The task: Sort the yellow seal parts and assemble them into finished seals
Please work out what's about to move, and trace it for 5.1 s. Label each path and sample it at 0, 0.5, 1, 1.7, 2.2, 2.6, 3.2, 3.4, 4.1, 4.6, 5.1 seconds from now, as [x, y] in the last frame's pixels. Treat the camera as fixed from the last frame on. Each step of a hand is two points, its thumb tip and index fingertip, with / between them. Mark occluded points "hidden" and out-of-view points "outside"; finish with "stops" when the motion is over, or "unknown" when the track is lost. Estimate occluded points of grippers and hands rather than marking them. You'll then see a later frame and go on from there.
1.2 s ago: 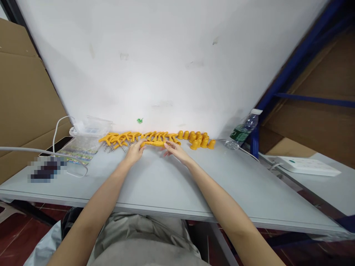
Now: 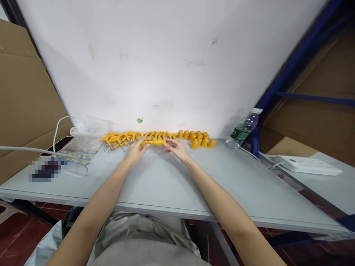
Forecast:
yellow plastic sleeve: [158, 142] [158, 143] [157, 143] [168, 136] [176, 140] stops
yellow T-handle with metal spiral: [145, 142] [145, 143] [145, 143] [160, 126] [172, 134] stops
left hand: [148, 145]/[148, 141] [148, 145]/[148, 141] [148, 145]/[148, 141] [146, 145]/[143, 133] [146, 146]/[146, 136] [146, 147]/[146, 138] stops
right hand: [163, 143]/[162, 140] [162, 143]/[162, 141] [162, 142]/[163, 142] [165, 139]/[172, 134] [175, 141]/[176, 135] [170, 144]/[177, 133] [188, 139]/[197, 126] [190, 140]/[198, 127] [184, 137]/[182, 122] [184, 140]/[180, 129] [183, 139]/[179, 131]

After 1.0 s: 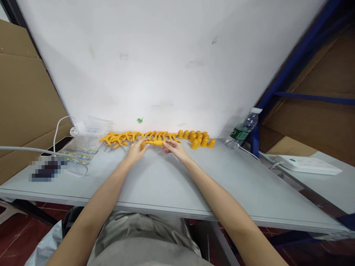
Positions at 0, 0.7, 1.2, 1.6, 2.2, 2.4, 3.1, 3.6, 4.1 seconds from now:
yellow plastic sleeve: [157, 143] [168, 135] [176, 140] stops
yellow T-handle with metal spiral: [145, 143] [159, 126] [172, 134] stops
left hand: [148, 145]/[148, 140] [146, 145]/[143, 133] [146, 146]/[146, 136] [146, 147]/[146, 138] stops
right hand: [162, 142]/[162, 142] [165, 139]/[172, 134] [175, 141]/[176, 135] [170, 144]/[177, 133] [188, 138]/[196, 126] [190, 140]/[198, 127] [184, 137]/[182, 122] [184, 140]/[180, 129] [183, 138]/[179, 131]

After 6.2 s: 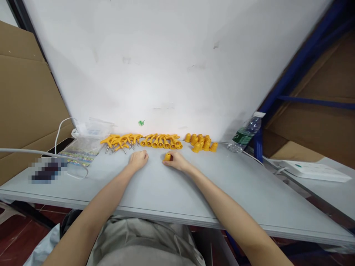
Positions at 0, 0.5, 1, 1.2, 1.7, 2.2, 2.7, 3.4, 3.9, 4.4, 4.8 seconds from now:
yellow plastic sleeve: [168, 157] [164, 157] [168, 156] [169, 149] [156, 146] [162, 147] [160, 146] [158, 145] [159, 148] [160, 147] [158, 144]
yellow T-handle with metal spiral: [115, 138] [117, 137] [117, 139] [119, 132] [132, 132] [137, 140] [141, 144] stops
left hand: [145, 154]/[145, 158] [121, 141]/[125, 135] [120, 142]/[124, 140] [117, 136]/[122, 132] [131, 136]/[135, 134] [137, 142]/[138, 140] [144, 146]/[145, 143] stops
right hand: [165, 161]/[168, 159] [159, 162]/[160, 161] [164, 159]/[164, 154] [166, 154]/[169, 149] [155, 149]/[155, 144] [160, 150]/[160, 144] [160, 149]/[160, 142] [162, 144]/[161, 147] [163, 140]/[164, 156] [163, 139]/[164, 154] [161, 146]/[160, 140]

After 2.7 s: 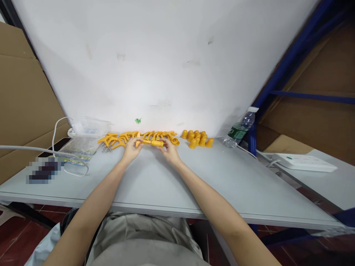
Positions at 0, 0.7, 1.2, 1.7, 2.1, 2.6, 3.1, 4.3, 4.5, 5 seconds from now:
yellow plastic sleeve: [158, 143] [155, 142] [156, 145] [157, 144] [155, 141] [155, 141] [153, 142] [167, 140] [167, 140] [170, 140]
yellow T-handle with metal spiral: [138, 142] [140, 141] [141, 142] [142, 143] [141, 141] [141, 141] [142, 141] [165, 133] stops
left hand: [142, 143]/[143, 140] [139, 144]/[142, 139] [140, 145]/[143, 142] [141, 145]/[144, 141] [141, 144]/[143, 140] [143, 144]/[143, 140] [144, 145]/[144, 137] [140, 142]/[135, 131] [139, 142]/[136, 131] [135, 142]/[133, 131]
right hand: [157, 146]/[158, 140] [159, 141]/[159, 144] [160, 137]/[161, 153] [160, 137]/[162, 151] [158, 143]/[157, 138] [158, 143]/[156, 141] [157, 140]/[158, 143] [167, 142]/[166, 135] [167, 142]/[166, 136] [170, 142]/[170, 136]

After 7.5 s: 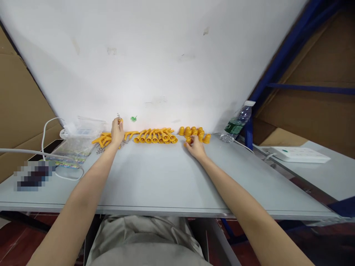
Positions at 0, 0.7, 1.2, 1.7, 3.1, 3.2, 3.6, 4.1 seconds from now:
yellow plastic sleeve: [189, 140] [169, 129] [154, 143] [157, 141] [149, 144] stops
yellow T-handle with metal spiral: [120, 122] [120, 135] [134, 149] [132, 146] [134, 145] stops
left hand: [120, 123]/[123, 120] [123, 136]/[122, 130] [134, 150]/[135, 148] [132, 148]/[133, 144] [135, 146]/[136, 140] stops
right hand: [186, 143]/[189, 136] [167, 133]/[170, 129] [154, 146]/[157, 140] [158, 145]/[158, 138] [153, 140]/[157, 151] [154, 138]/[156, 150] [152, 142]/[154, 145] [151, 146]/[151, 138]

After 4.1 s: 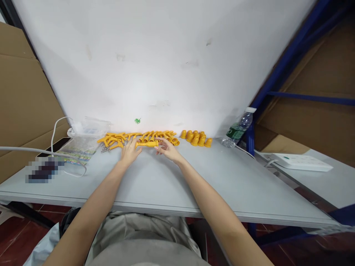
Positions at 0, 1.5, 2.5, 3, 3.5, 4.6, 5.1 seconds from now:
yellow plastic sleeve: [152, 143] [152, 145] [163, 135] stops
yellow T-handle with metal spiral: [138, 144] [139, 144] [157, 132] stops
left hand: [141, 147]/[139, 142] [143, 148]/[141, 141] [145, 151]/[145, 139] [146, 153]/[148, 142] [146, 154]/[149, 144] stops
right hand: [154, 146]/[154, 140] [155, 139]/[156, 145] [162, 141]/[160, 135] [175, 132]/[177, 129] [205, 145]/[204, 141] [207, 144]/[208, 144] [189, 154]/[188, 151]

